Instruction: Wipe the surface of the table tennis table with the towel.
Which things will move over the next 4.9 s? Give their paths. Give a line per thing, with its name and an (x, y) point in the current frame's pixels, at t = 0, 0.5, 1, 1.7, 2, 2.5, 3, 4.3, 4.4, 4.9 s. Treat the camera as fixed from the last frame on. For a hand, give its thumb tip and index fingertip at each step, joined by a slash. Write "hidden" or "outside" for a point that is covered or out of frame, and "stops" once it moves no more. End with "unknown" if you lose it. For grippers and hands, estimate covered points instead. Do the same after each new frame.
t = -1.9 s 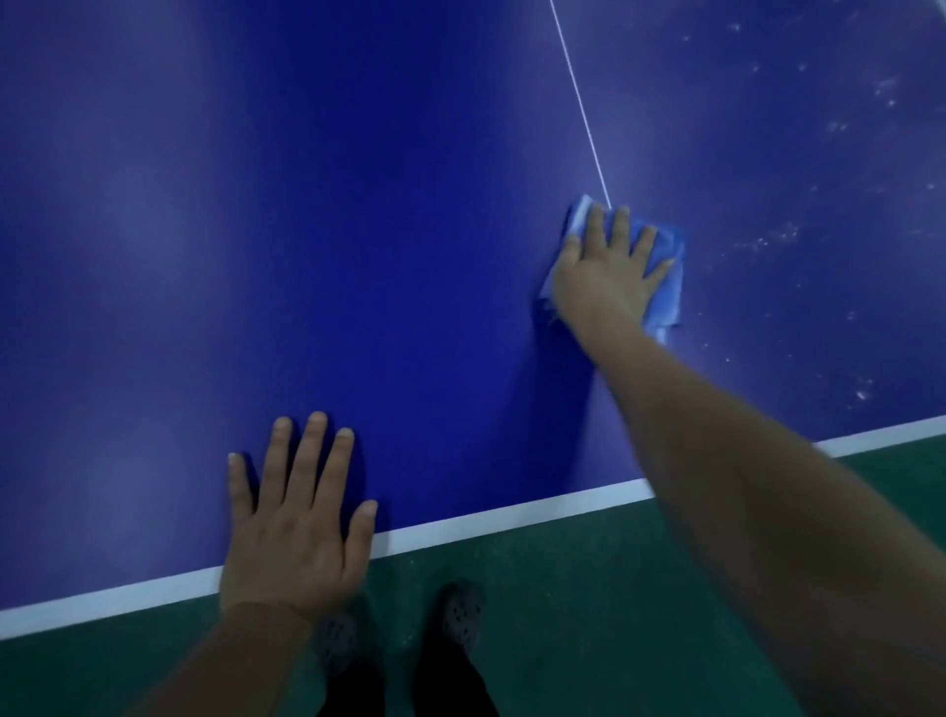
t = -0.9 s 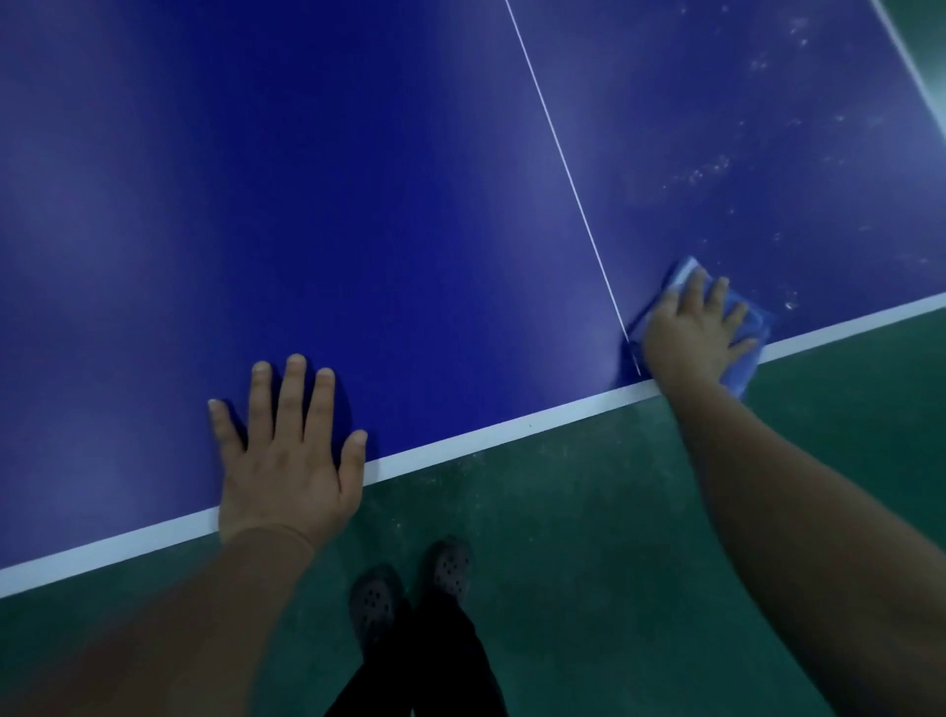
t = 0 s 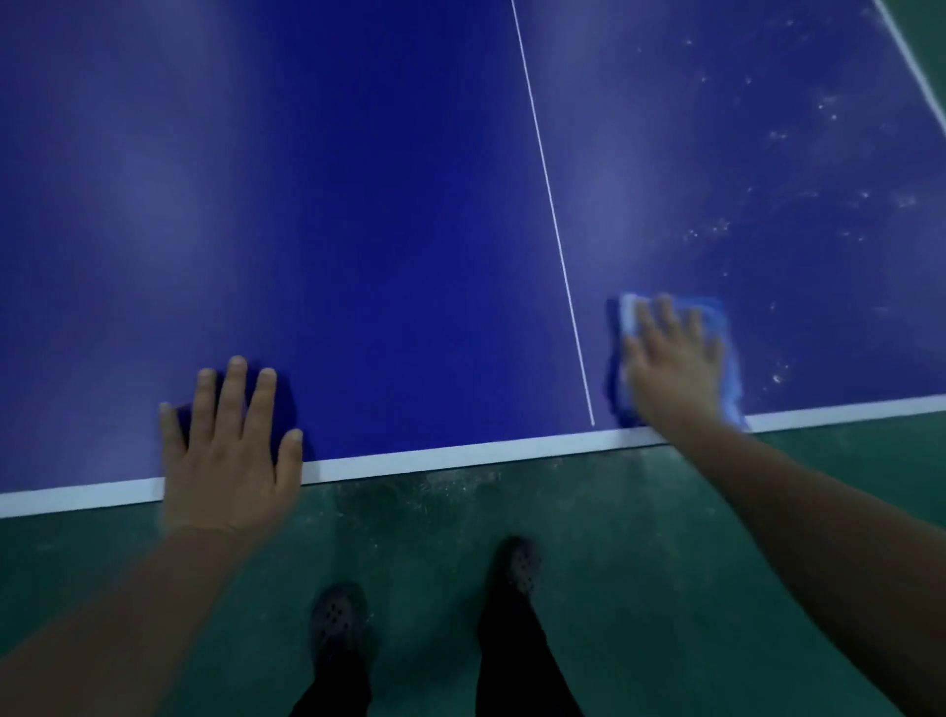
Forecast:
blue towel: (680, 359) (752, 315) (826, 346) (691, 331) (566, 229) (618, 273) (718, 345) (669, 251) (752, 248) (618, 269)
left hand: (291, 429)/(258, 377) (517, 381)/(475, 331) (517, 386)/(481, 348) (509, 388)/(477, 355) (507, 388)/(478, 356) (507, 391)/(477, 358) (505, 389)/(473, 355) (507, 385)/(475, 348) (507, 385)/(474, 350) (503, 345)/(469, 320)
right hand: (636, 341)/(640, 306) (722, 295)/(723, 262) (792, 327)/(795, 294) (643, 323)/(638, 291) (528, 228)/(514, 195) (582, 286)/(562, 258) (678, 363)/(657, 329) (631, 249)/(622, 221) (718, 235)/(722, 209) (574, 275)/(562, 246)

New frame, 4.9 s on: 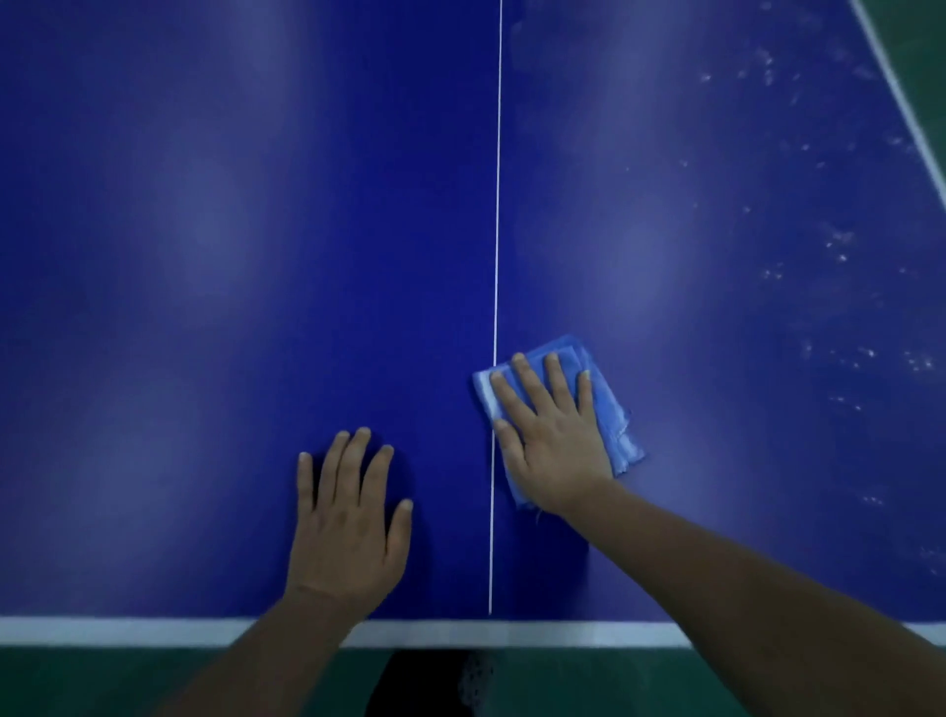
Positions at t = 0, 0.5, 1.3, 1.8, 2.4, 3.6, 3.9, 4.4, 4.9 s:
blue towel: (554, 418) (528, 251) (555, 113) (668, 112) (703, 134) (606, 217) (681, 182) (682, 271) (661, 338)
left hand: (402, 499)/(381, 455) (455, 281)/(428, 251) (462, 280)/(439, 248) (461, 271)/(437, 248) (455, 282)/(435, 244) (456, 276)/(436, 241) (457, 274)/(435, 241) (459, 272)/(435, 241) (464, 268)/(435, 237)
right hand: (502, 420)/(501, 380) (484, 245)/(482, 219) (516, 99)/(522, 82) (641, 102)/(654, 76) (678, 106)/(695, 93) (582, 241)/(556, 229) (642, 180)/(640, 154) (640, 288)/(623, 258) (614, 353)/(603, 315)

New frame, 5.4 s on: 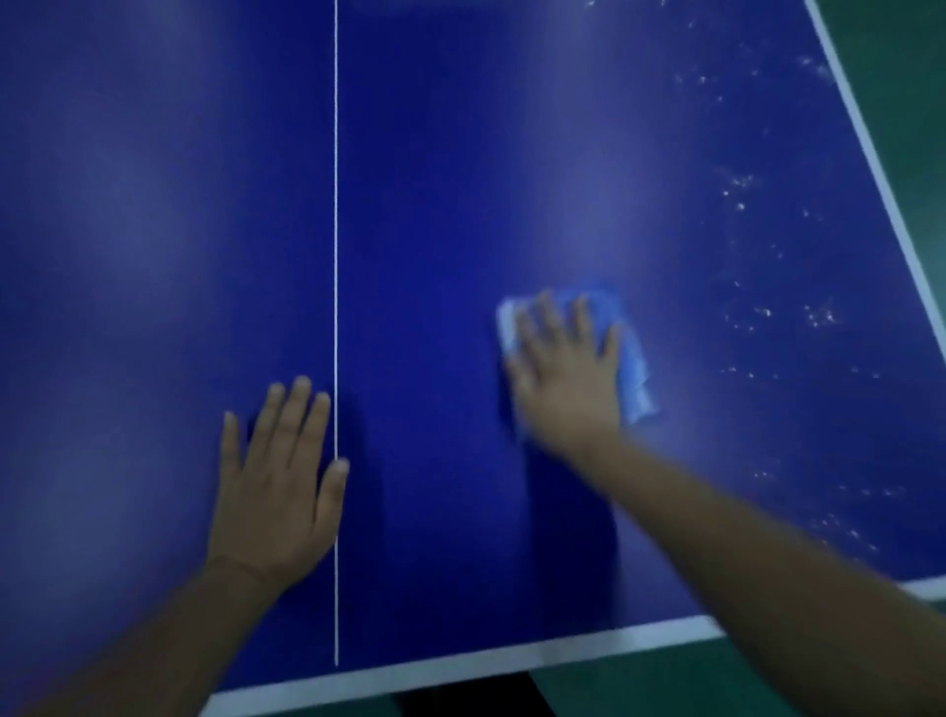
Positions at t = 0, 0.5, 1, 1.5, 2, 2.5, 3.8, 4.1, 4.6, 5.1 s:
blue towel: (575, 361) (599, 427) (652, 486) (716, 534) (732, 484) outside outside (800, 562) (742, 513) (789, 533)
left hand: (335, 454)/(310, 397) (327, 604)/(306, 537) (324, 606)/(309, 538) (323, 607)/(304, 536) (612, 596)/(569, 531) (726, 577)/(670, 519) (739, 580)/(684, 520) (662, 606)/(599, 549) (624, 597)/(563, 541) (630, 598)/(563, 546)
right hand: (518, 356)/(522, 310) (548, 401)/(563, 357) (605, 445)/(633, 405) (670, 499)/(694, 452) (681, 474)/(680, 424) (914, 491)/(911, 447) outside/(943, 441) (789, 577)/(747, 541) (733, 527)/(685, 500) (782, 550)/(731, 506)

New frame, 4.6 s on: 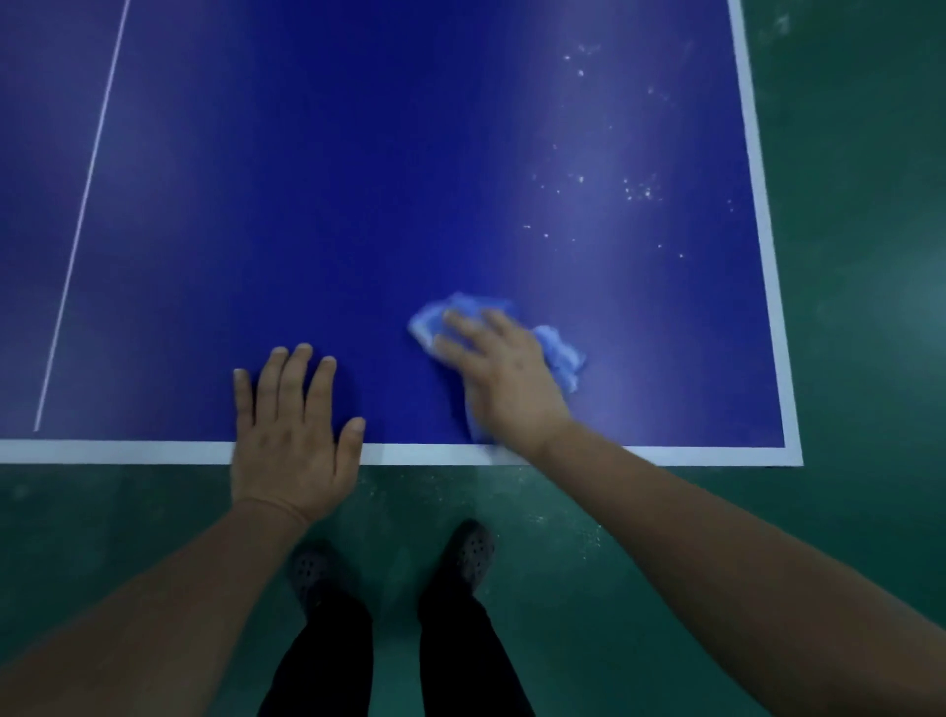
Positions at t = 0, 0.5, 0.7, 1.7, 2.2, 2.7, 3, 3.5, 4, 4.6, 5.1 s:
blue towel: (495, 355) (539, 380) (677, 403) (689, 381) (704, 382) (690, 359) (496, 348) (560, 220) (609, 243) (728, 187) (709, 238)
left hand: (354, 415)/(316, 366) (355, 413)/(311, 368) (428, 423)/(395, 376) (524, 426)/(492, 382) (504, 415)/(489, 375) (399, 390)/(373, 355) (384, 374)/(357, 337) (364, 364)/(335, 342) (542, 370)/(498, 359) (586, 376)/(540, 359) (583, 379)/(539, 362)
right hand: (479, 364)/(444, 340) (523, 391)/(493, 352) (658, 402)/(634, 369) (687, 378)/(651, 359) (684, 378)/(672, 342) (663, 350)/(664, 323) (454, 359)/(447, 318) (539, 217)/(531, 191) (592, 262)/(558, 238) (696, 199)/(666, 176) (682, 258)/(645, 238)

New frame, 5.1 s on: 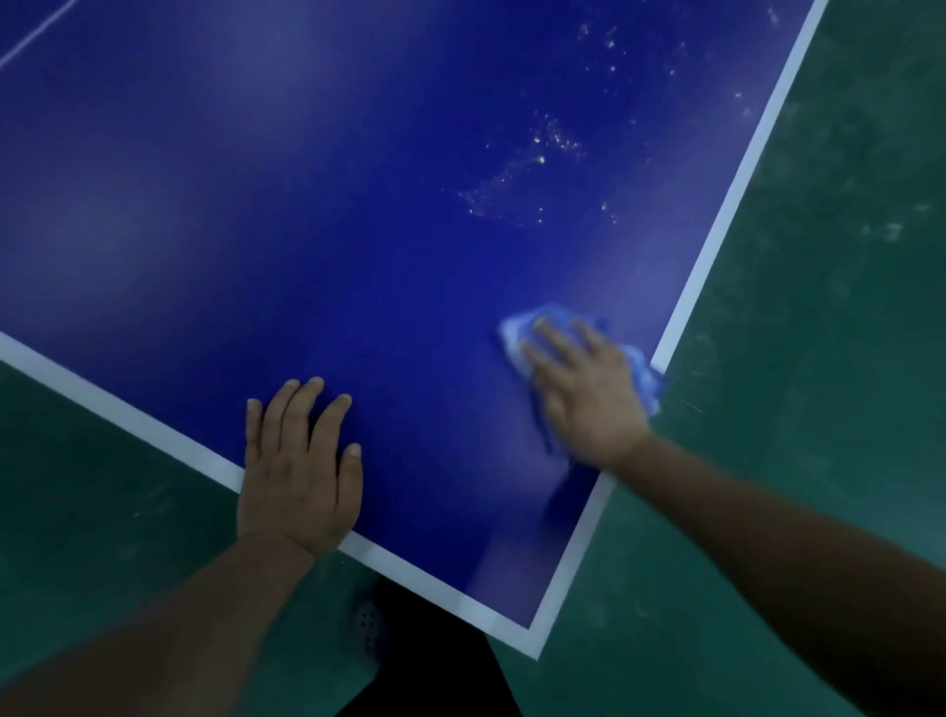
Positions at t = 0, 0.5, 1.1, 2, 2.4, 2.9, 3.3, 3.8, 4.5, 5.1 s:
blue towel: (579, 374) (610, 358) (660, 264) (445, 203) (552, 98) (596, 134) (682, 153) (696, 163) (660, 177) (678, 165)
left hand: (347, 441)/(332, 404) (346, 443)/(331, 403) (431, 392)/(383, 363) (422, 387)/(384, 361) (421, 389)/(381, 363) (422, 387)/(380, 362) (421, 387)/(379, 362) (425, 385)/(377, 361) (552, 239)/(506, 227) (569, 222)/(519, 211)
right hand: (542, 379)/(522, 342) (566, 353)/(556, 317) (623, 257)/(620, 216) (427, 223)/(390, 205) (511, 102)/(493, 69) (555, 132)/(544, 101) (650, 138)/(645, 108) (664, 151)/(654, 121) (634, 190)/(603, 166) (657, 181)/(624, 165)

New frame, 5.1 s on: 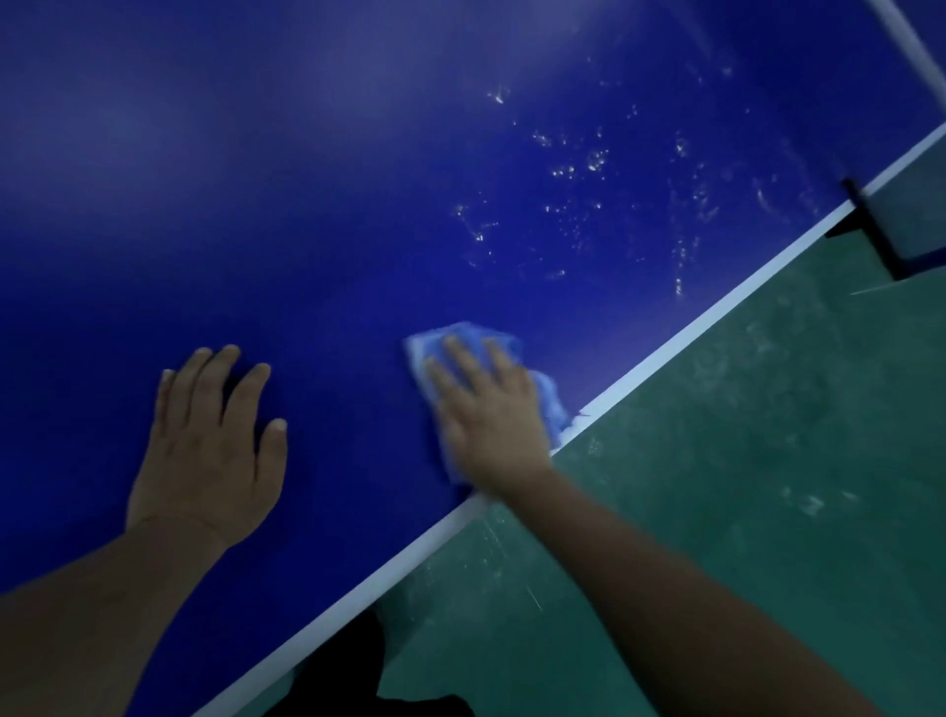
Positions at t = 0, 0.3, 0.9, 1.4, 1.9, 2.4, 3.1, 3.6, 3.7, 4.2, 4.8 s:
blue towel: (485, 398) (557, 369) (363, 304) (589, 280) (630, 334) (679, 349) (616, 341) (561, 348) (498, 347) (605, 330) (502, 295)
left hand: (273, 420)/(249, 371) (274, 418)/(249, 371) (272, 414)/(253, 376) (273, 419)/(253, 377) (276, 416)/(252, 370) (273, 417)/(249, 369) (272, 416)/(249, 370) (272, 415)/(251, 372) (274, 416)/(251, 373) (272, 415)/(252, 370) (283, 397)/(253, 376)
right hand: (447, 405)/(434, 367) (527, 344)/(546, 303) (306, 306)/(306, 259) (574, 249)/(595, 231) (617, 308)/(636, 286) (690, 331)/(690, 327) (606, 322)/(610, 300) (534, 330)/(545, 300) (462, 345)/(461, 304) (582, 307)/(600, 277) (465, 309)/(442, 273)

